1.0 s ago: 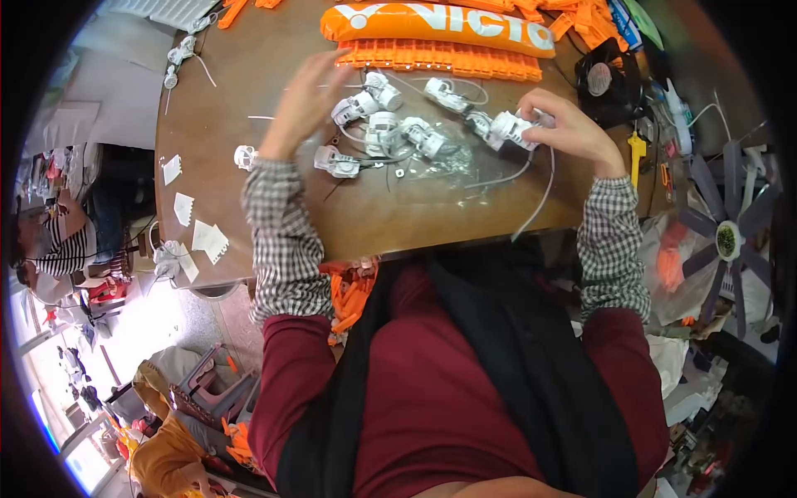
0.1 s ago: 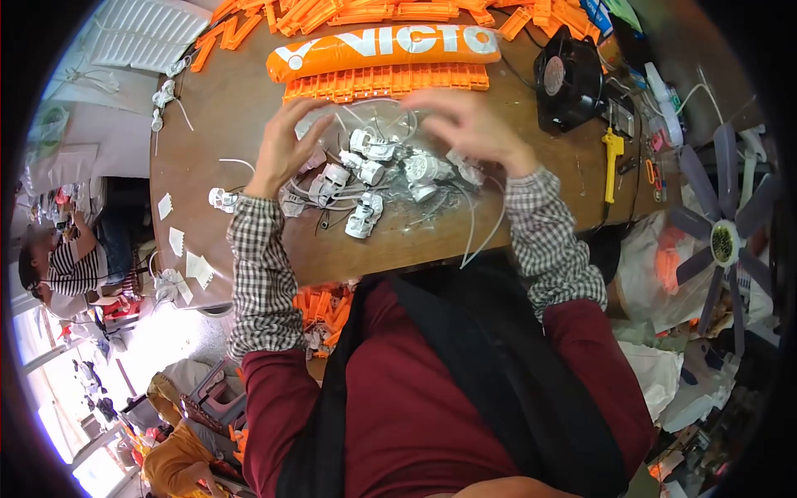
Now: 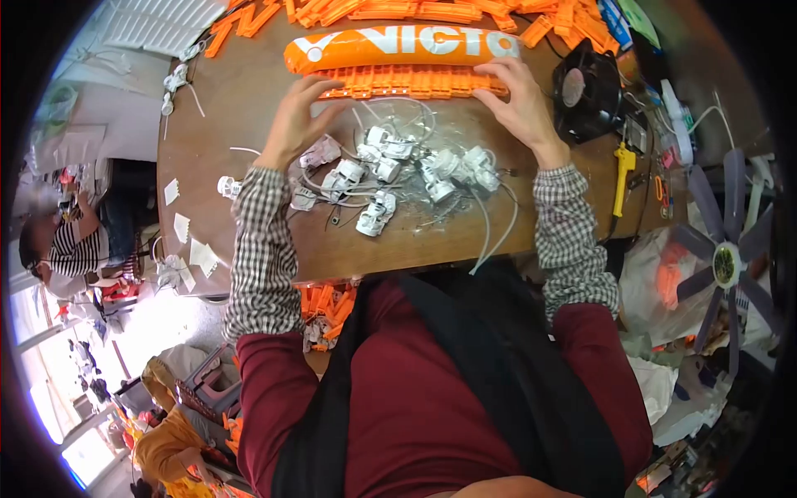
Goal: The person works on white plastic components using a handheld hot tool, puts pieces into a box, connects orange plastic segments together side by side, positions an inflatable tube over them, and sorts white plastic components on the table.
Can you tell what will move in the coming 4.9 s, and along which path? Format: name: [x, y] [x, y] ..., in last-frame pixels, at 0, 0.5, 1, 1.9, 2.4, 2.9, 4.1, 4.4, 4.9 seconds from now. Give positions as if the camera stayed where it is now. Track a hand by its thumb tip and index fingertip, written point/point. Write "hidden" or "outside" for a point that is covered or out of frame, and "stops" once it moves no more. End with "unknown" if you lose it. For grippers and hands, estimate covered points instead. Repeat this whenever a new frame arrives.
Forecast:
left hand: [345, 107]/[344, 84] [389, 97]/[394, 81] [368, 86]/[372, 63] [96, 376]/[46, 261] unknown
right hand: [476, 92]/[476, 71] [420, 101]/[421, 84] [429, 93]/[428, 73] [360, 151]/[359, 130] unknown

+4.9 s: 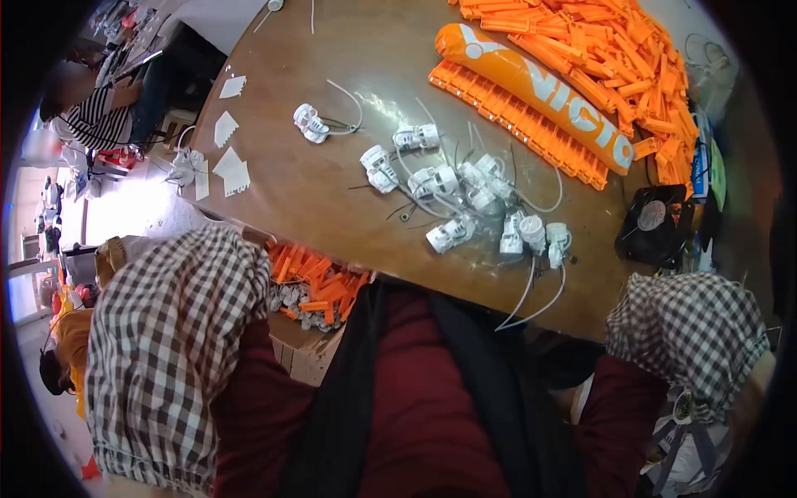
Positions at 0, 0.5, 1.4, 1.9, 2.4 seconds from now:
white plastic component with cord: [379, 169] [379, 169] [373, 11] hidden hidden
white plastic component with cord: [416, 137] [416, 137] [416, 137] [363, 52] [383, 91]
white plastic component with cord: [432, 182] [432, 182] [432, 182] [385, 165] [389, 197]

